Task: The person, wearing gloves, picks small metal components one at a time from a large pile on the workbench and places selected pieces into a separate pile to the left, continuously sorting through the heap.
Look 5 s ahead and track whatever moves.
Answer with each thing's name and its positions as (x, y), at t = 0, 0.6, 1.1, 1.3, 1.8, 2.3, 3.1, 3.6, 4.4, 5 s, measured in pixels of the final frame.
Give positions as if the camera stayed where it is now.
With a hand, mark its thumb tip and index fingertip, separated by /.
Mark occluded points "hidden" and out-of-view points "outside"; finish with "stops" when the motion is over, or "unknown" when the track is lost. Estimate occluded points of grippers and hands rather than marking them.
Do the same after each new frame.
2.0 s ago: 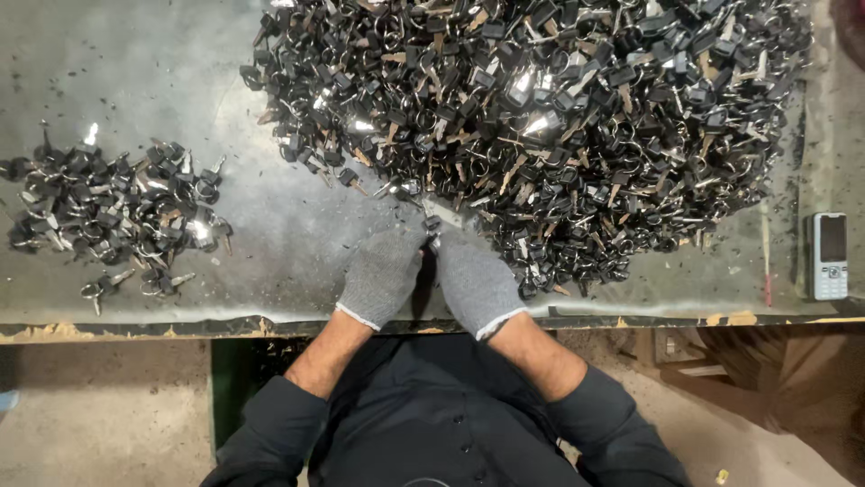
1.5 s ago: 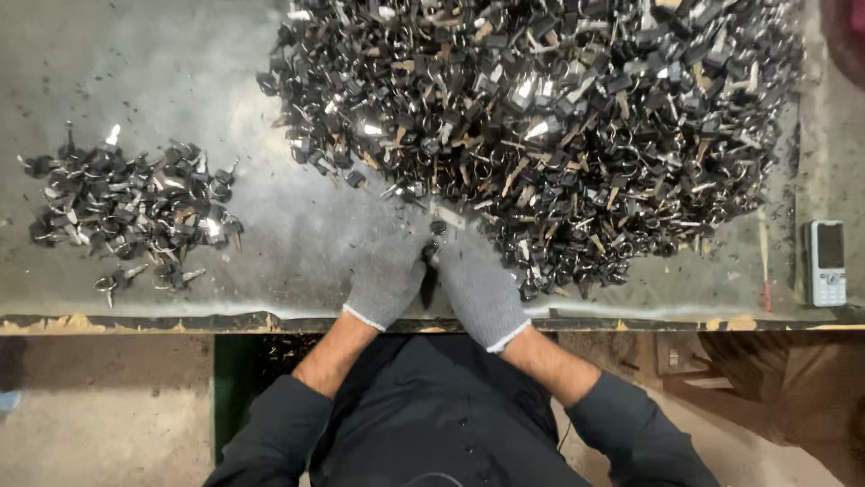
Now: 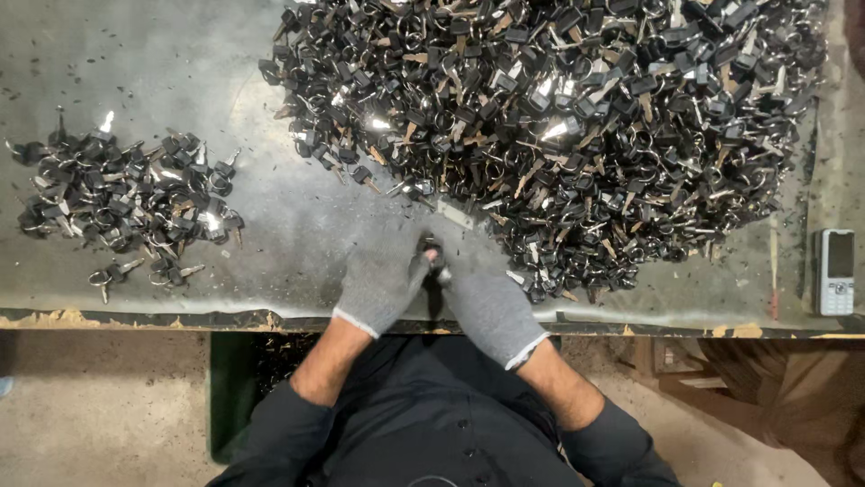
small metal trimming tool: (443, 275) (441, 271) (449, 248) (447, 250) (446, 251) (447, 248) (457, 262) (451, 251) (449, 245) (448, 241)
black-headed keys on a ring: (430, 245) (442, 252) (433, 239) (431, 229) (432, 231) (442, 235) (443, 252) (445, 243) (225, 227) (225, 227)
black-headed keys on a ring: (420, 189) (420, 189) (420, 189) (420, 189) (420, 189) (420, 189) (420, 189) (420, 189) (468, 251) (450, 228)
left hand: (425, 256)/(418, 242) (433, 255)/(445, 237) (429, 255)/(429, 218) (428, 255)/(427, 240) (426, 253)/(433, 239) (430, 257)/(439, 227) (427, 259)/(422, 251) (434, 262)/(435, 248) (459, 249)/(461, 233) (428, 251)/(438, 214)
right hand: (449, 290)/(462, 283) (451, 291)/(463, 276) (447, 268)/(456, 261) (447, 269)/(456, 253) (458, 264)/(467, 254) (460, 257)/(464, 248) (460, 279)/(472, 247) (451, 263)/(466, 252) (465, 296)/(470, 285) (463, 258)/(473, 251)

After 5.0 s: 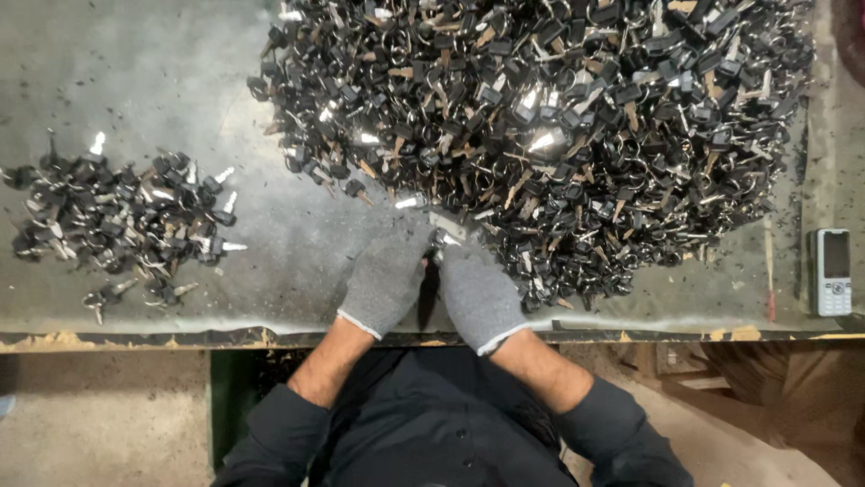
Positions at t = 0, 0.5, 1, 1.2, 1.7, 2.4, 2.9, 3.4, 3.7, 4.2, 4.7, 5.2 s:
small metal trimming tool: (441, 253) (449, 252) (447, 277) (452, 279) (443, 262) (444, 260) (446, 260) (442, 267) (439, 271) (439, 275) (445, 268) (434, 273)
black-headed keys on a ring: (442, 239) (429, 242) (451, 234) (439, 268) (439, 243) (441, 240) (444, 247) (443, 242) (438, 241) (444, 255) (440, 253) (226, 212)
left hand: (420, 263)/(429, 227) (417, 257)/(419, 233) (442, 245)/(444, 232) (431, 269)/(440, 243) (421, 269)/(428, 235) (426, 267)/(432, 232) (423, 267)/(433, 235) (423, 270)/(435, 248) (422, 278)/(429, 237) (418, 282)/(430, 254) (423, 279)/(433, 257) (419, 211)/(419, 197)
right hand: (455, 270)/(465, 262) (443, 268)/(457, 255) (453, 299)/(462, 256) (453, 301)/(466, 272) (448, 281)/(454, 239) (460, 273)/(465, 261) (457, 274)/(463, 259) (446, 286)/(451, 260) (441, 279)/(451, 245) (452, 289)/(456, 275) (453, 278)/(456, 253) (439, 293)/(447, 271)

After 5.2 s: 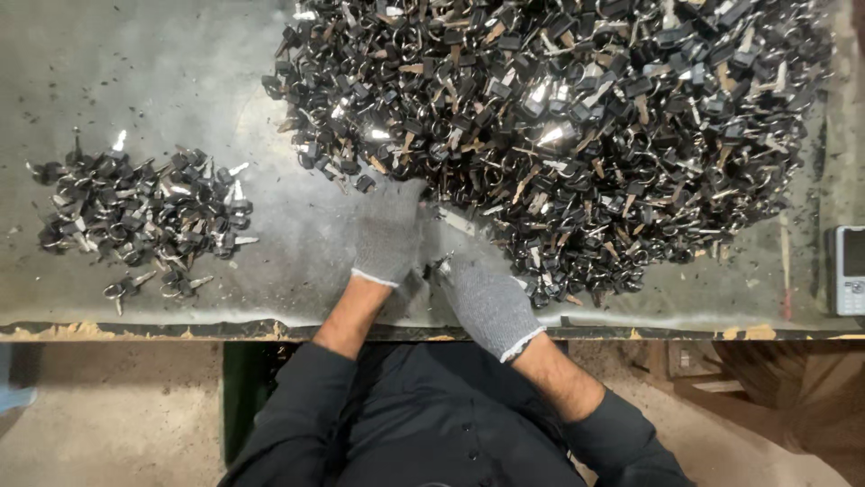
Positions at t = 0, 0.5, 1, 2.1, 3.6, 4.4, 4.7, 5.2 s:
small metal trimming tool: (443, 268) (459, 268) (453, 255) hidden (467, 254) (465, 249) (460, 252) (465, 236)
black-headed keys on a ring: (424, 196) (442, 239) (445, 235) (450, 238) (455, 236) (453, 236) (449, 236) (443, 240)
left hand: (429, 205)/(429, 192) (434, 262)/(433, 241) (433, 260)/(434, 246) (434, 263)/(434, 253) (434, 260)/(443, 236) (434, 261)/(444, 231) (435, 260)/(441, 239) (431, 260)/(434, 233)
right hand: (448, 287)/(457, 265) (456, 282)/(466, 258) (468, 267)/(471, 237) (467, 264)/(473, 245) (467, 267)/(475, 245) (462, 266)/(471, 245) (463, 266)/(474, 252) (455, 258)/(462, 253)

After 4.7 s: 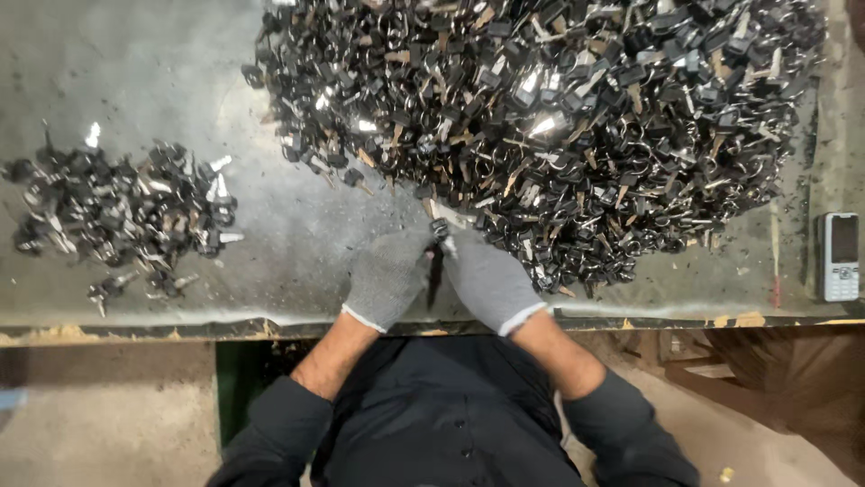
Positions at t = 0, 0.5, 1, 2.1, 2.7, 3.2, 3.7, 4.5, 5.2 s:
small metal trimming tool: (450, 245) (455, 229) (442, 259) (448, 251) (450, 264) (463, 259) (447, 253) (445, 250) (450, 263)
black-headed keys on a ring: (439, 229) (433, 233) (446, 238) (437, 237) (442, 242) (435, 238) (445, 241) (440, 241) (440, 249)
left hand: (424, 254)/(431, 233) (420, 254)/(424, 226) (426, 262)/(429, 252) (431, 261)/(418, 263) (430, 245)/(435, 227) (431, 258)/(424, 241) (427, 259)/(429, 250) (428, 259)/(429, 244) (420, 264)/(421, 253)
right hand: (453, 259)/(464, 245) (445, 252)/(452, 246) (453, 265)/(462, 253) (455, 258)/(462, 232) (458, 289)/(465, 275) (463, 275)/(474, 255) (461, 263)/(470, 256) (451, 255)/(457, 239) (448, 274)/(461, 243)

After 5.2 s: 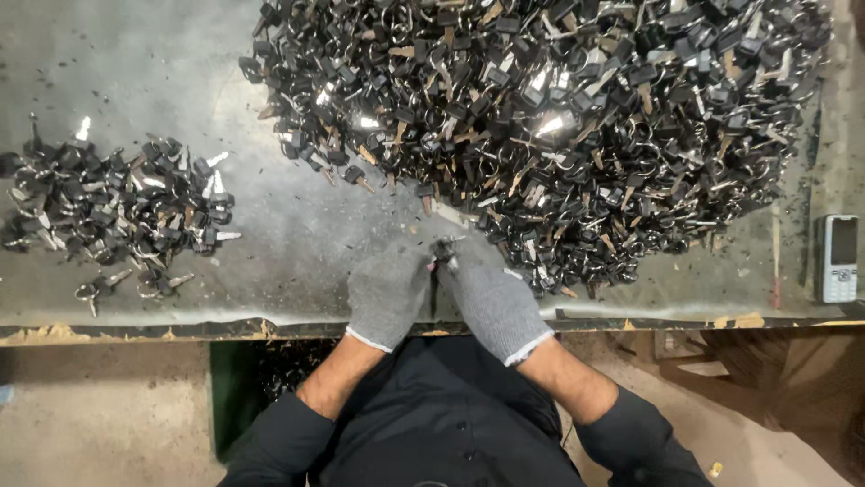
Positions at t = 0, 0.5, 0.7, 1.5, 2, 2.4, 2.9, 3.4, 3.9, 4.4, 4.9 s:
small metal trimming tool: (453, 264) (453, 258) (456, 257) (454, 249) (451, 250) (453, 260) (456, 257) (459, 255) (442, 247) (446, 243) (441, 263)
black-headed keys on a ring: (442, 250) (443, 246) (440, 257) (441, 231) (439, 235) (435, 247) (313, 232) (233, 226) stops
black-headed keys on a ring: (424, 191) (424, 191) (424, 191) (424, 191) (424, 191) (424, 191) (424, 191) (450, 240) (438, 225) (439, 234) (438, 250)
left hand: (422, 265)/(423, 254) (429, 273)/(429, 256) (433, 283)/(425, 265) (427, 250)/(425, 224) (426, 253)/(429, 221) (423, 255)/(415, 251) (373, 236)/(365, 248) (438, 256)/(445, 232) (425, 253)/(428, 229) (422, 256)/(425, 239) (423, 263)/(416, 259)
right hand: (450, 275)/(464, 244) (452, 269)/(467, 240) (451, 275)/(464, 258) (452, 266)/(462, 248) (456, 255)/(468, 249) (458, 277)/(466, 248) (457, 278)/(469, 245) (464, 277)/(473, 258) (454, 255)/(459, 234) (449, 257)/(462, 246) (459, 273)/(466, 257)

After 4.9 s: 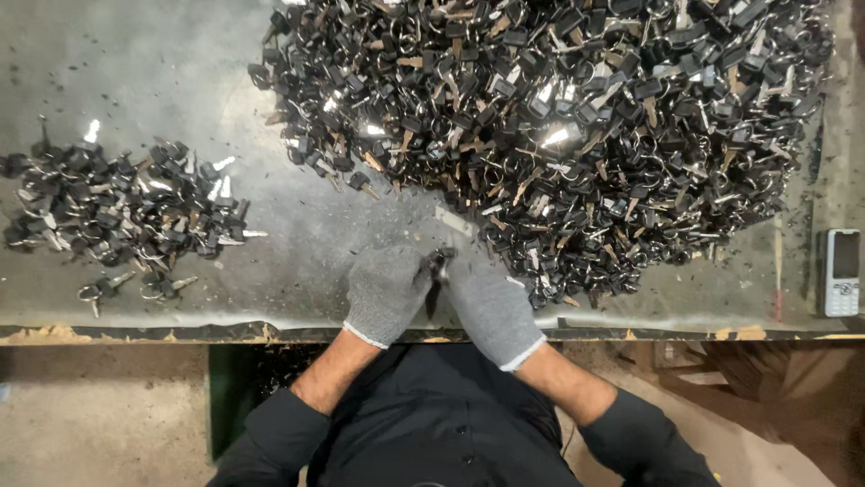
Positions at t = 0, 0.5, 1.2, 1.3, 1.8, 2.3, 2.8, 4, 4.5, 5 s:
small metal trimming tool: (443, 272) (427, 293) (440, 269) (442, 266) (451, 249) (438, 255) (438, 258) (436, 265) (444, 260) (460, 262)
black-headed keys on a ring: (441, 258) (438, 249) (444, 242) (445, 244) (441, 240) (442, 229) (442, 234) (431, 232) (324, 257) (193, 287)
black-headed keys on a ring: (358, 181) (358, 181) (358, 181) (358, 181) (358, 181) (358, 181) (358, 181) (358, 181) (358, 181) (441, 247)
left hand: (426, 271)/(419, 267) (438, 249)/(437, 226) (426, 260)/(434, 240) (426, 259)/(438, 237) (426, 265)/(434, 232) (419, 264)/(432, 240) (415, 262)/(432, 233) (414, 267)/(426, 245) (347, 218)/(330, 199) (440, 262)/(448, 248)
right hand: (462, 282)/(469, 266) (434, 308)/(449, 286) (456, 271)/(464, 265) (455, 270)/(462, 256) (452, 269)/(460, 249) (453, 270)/(458, 253) (451, 280)/(460, 246) (438, 276)/(446, 261) (444, 274)/(456, 255) (466, 288)/(476, 274)

